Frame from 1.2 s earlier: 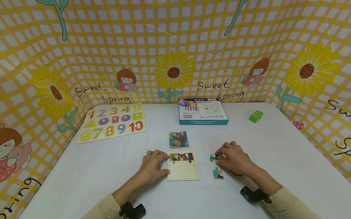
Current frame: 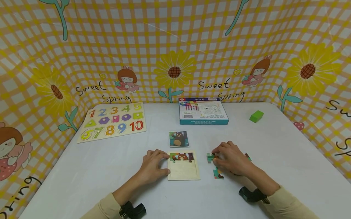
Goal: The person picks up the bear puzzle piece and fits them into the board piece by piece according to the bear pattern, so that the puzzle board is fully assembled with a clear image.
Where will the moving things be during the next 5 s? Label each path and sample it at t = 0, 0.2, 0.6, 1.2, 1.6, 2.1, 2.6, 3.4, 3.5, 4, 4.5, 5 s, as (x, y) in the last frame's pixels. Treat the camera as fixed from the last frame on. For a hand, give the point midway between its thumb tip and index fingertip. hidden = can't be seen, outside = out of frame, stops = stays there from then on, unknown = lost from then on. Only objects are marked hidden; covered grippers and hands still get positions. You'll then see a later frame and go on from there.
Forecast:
green and brown puzzle piece: (211, 158) (207, 158) (196, 160) (184, 165) (178, 165) (174, 165) stops
right hand: (222, 156) (217, 157) (207, 160) (195, 164) (190, 164) (186, 164) stops

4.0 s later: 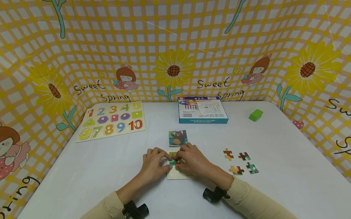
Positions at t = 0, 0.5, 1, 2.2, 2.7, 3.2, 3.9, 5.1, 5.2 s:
right hand: (184, 163) (185, 162) (185, 162) (185, 162) (191, 158) (210, 153) (230, 152) (239, 154) (239, 154)

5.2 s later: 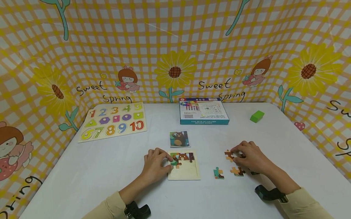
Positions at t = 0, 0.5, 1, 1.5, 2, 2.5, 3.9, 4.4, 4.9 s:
brown and tan bear body puzzle piece: (230, 155) (229, 154) (221, 155) (205, 158) (193, 163) (186, 163) (182, 163) stops
left hand: (182, 163) (182, 163) (182, 163) (182, 163) (182, 163) (182, 164) (182, 163) (185, 162) (190, 163)
right hand: (240, 155) (240, 155) (232, 154) (217, 158) (205, 162) (199, 163) (195, 163) (196, 163) unknown

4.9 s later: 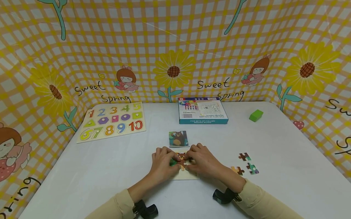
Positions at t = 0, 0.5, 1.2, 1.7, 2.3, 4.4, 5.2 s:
dark brown and green puzzle piece: (245, 156) (245, 156) (245, 156) (245, 156) hidden (242, 154) (215, 156)

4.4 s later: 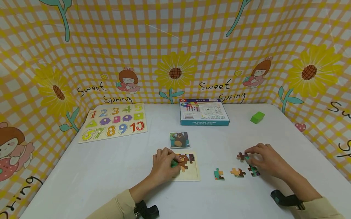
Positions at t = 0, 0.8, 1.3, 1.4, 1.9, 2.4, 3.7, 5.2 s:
dark brown and green puzzle piece: (243, 156) (216, 158) (203, 161) (200, 161) (192, 164) stops
left hand: (189, 164) (189, 164) (189, 164) (189, 164) (189, 164) (189, 164) (198, 164) (192, 162)
right hand: (254, 156) (228, 158) (215, 160) (213, 161) (205, 163) stops

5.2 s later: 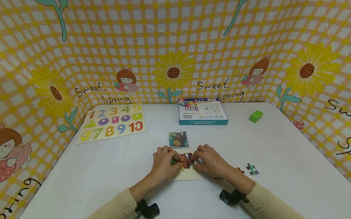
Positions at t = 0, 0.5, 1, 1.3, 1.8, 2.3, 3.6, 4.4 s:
teal and orange corner puzzle piece: (218, 175) (218, 175) (218, 175) (218, 175) (218, 175) (218, 175) (218, 174) (204, 167)
left hand: (191, 161) (181, 164) (179, 167) stops
right hand: (202, 163) (202, 163) (202, 163) (202, 163) (207, 161) (220, 163) (229, 174) (215, 167)

